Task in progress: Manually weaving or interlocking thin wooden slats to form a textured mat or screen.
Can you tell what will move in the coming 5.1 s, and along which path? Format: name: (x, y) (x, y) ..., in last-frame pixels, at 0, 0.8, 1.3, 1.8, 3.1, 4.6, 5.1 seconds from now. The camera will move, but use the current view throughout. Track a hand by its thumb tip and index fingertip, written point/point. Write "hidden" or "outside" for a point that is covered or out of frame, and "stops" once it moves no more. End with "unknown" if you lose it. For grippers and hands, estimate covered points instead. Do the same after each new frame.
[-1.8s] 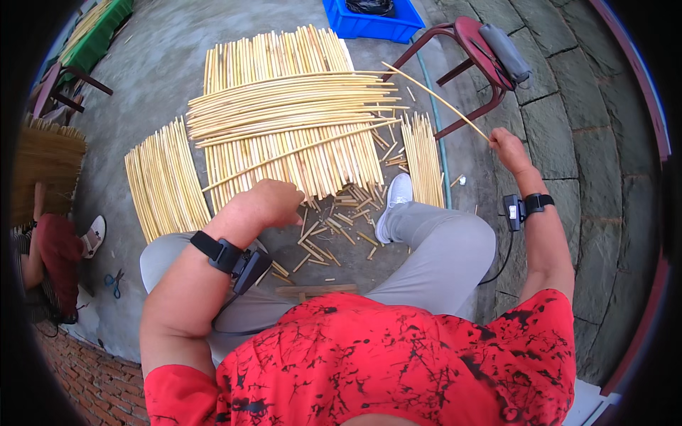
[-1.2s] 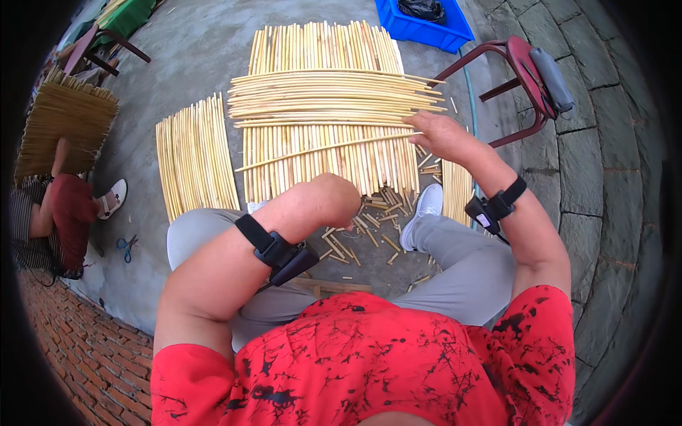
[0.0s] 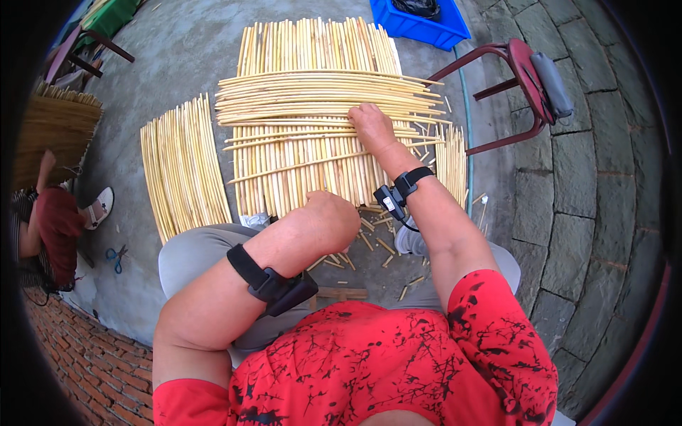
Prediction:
thin wooden stick: (336, 121) (515, 138) hidden hidden hidden hidden hidden
long wooden slat: (330, 159) (330, 159) (330, 159) (326, 148) (323, 132) hidden (327, 130)
left hand: (342, 249)/(333, 231) (341, 249)/(333, 231) (346, 256)/(339, 237) (344, 262)/(339, 241) (346, 264)/(351, 240) (347, 253)/(345, 229) (341, 256)/(337, 235)
right hand: (353, 119)/(353, 118) (557, 179)/(557, 178) (398, 156)/(392, 122) (314, 152)/(315, 117) (309, 146)/(304, 110) unknown

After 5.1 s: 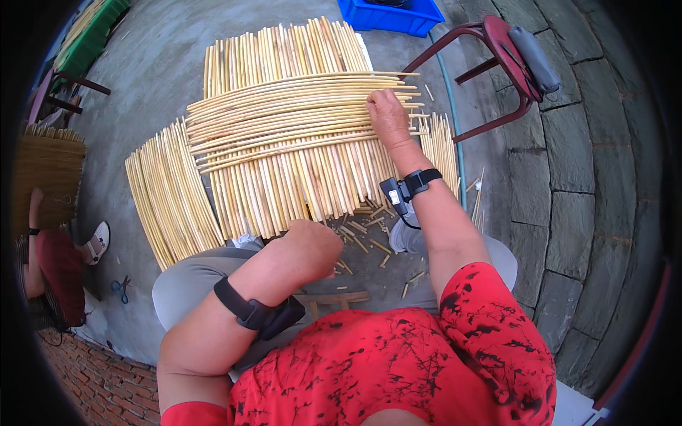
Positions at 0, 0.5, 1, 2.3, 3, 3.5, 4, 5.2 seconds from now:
long wooden slat: (302, 147) (302, 147) (302, 147) (302, 147) (302, 147) (302, 147) (302, 147) (326, 141)
row of wooden slats: (298, 112) (318, 113) (289, 118) (301, 114) (302, 114) (294, 114) (302, 115) (316, 103)
left hand: (328, 275)/(324, 254) (342, 284)/(343, 261) (326, 278)/(318, 261) (332, 277)/(326, 261) (331, 277)/(327, 257) (330, 286)/(324, 266) (329, 288)/(335, 263) (331, 263)/(325, 240)
right hand: (368, 104)/(371, 102) (406, 118)/(406, 116) (378, 111)/(376, 111) (400, 112)/(400, 110) (402, 111)/(401, 109) (397, 112)/(400, 112) (402, 113)/(407, 113) (316, 155)/(331, 115)

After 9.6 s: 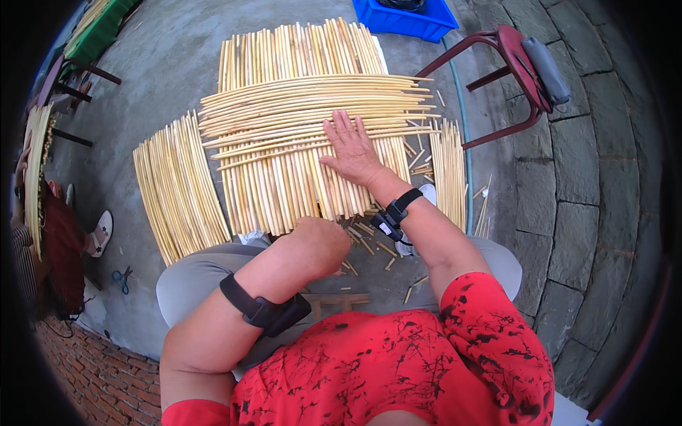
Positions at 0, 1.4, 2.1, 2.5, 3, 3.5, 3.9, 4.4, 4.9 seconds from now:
row of wooden slats: (314, 110) (318, 106) (333, 98) (321, 103) (321, 109) stops
left hand: (334, 271)/(331, 250) (204, 152)/(195, 135) (205, 128)/(205, 127) (201, 134)/(203, 133) (205, 139)/(211, 137) (229, 151)/(213, 134) (212, 153)/(209, 145) (227, 158)/(226, 153) (214, 155)/(212, 149)
right hand: (323, 159)/(329, 120) (471, 129)/(471, 96) (454, 102)/(446, 106) (448, 101)/(438, 102) (466, 109)/(454, 108) (464, 104)/(465, 102) (420, 117)/(423, 116) (429, 128)/(432, 126) (418, 121)/(420, 122)

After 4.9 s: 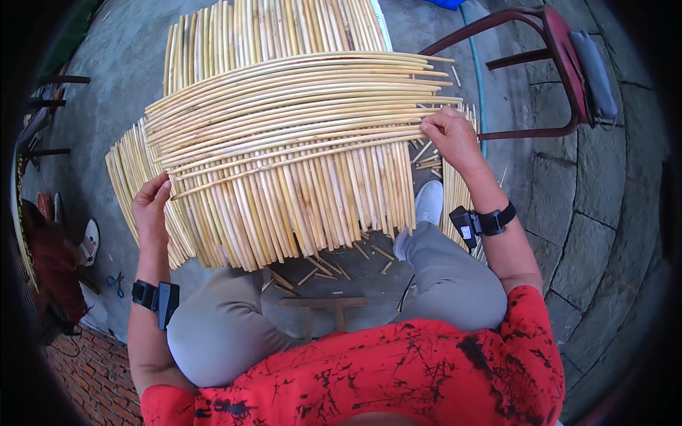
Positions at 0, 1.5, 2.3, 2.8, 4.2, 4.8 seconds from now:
left hand: (167, 184)/(165, 173) (171, 188)/(167, 177) (170, 182)/(169, 173) (165, 177)/(164, 169) (173, 187)/(176, 182) (173, 185)/(176, 184)
right hand: (426, 126)/(429, 126) (436, 133)/(438, 130) (434, 132)/(437, 131) (424, 124)/(427, 127) (439, 149)/(441, 136) (434, 153)/(439, 136)

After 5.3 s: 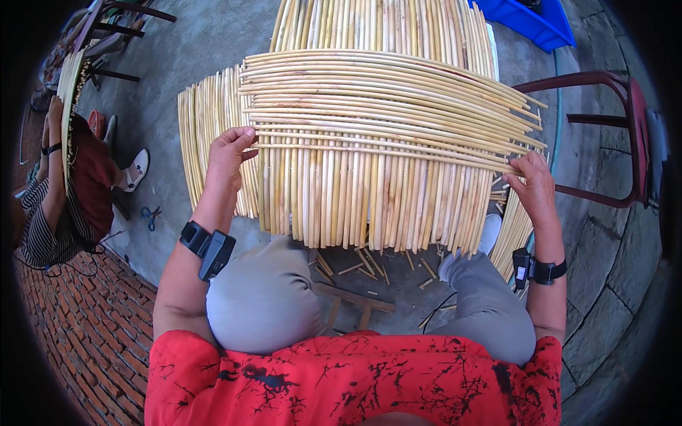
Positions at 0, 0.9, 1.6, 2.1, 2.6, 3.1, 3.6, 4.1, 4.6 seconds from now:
long wooden slat: (386, 151) (387, 143) (382, 138) (392, 120) stops
bundle of wooden slats: hidden hidden hidden hidden hidden (509, 205) (519, 215) (594, 228) (339, 210)
left hand: (251, 129)/(254, 131) (242, 121)/(241, 116) (253, 135)/(247, 115) (201, 141)/(191, 122) (499, 246)/(484, 175) (447, 182)/(440, 163) (442, 227)/(435, 206) (437, 315)/(453, 293) (348, 277)/(378, 253)
right hand: (508, 180)/(516, 166) (519, 173)/(527, 160) (513, 163)/(519, 154) (571, 220)/(571, 211) (501, 265)/(505, 262) (494, 238)/(499, 233) (503, 261)/(508, 264) (573, 317)/(579, 318) (444, 244)/(452, 228)

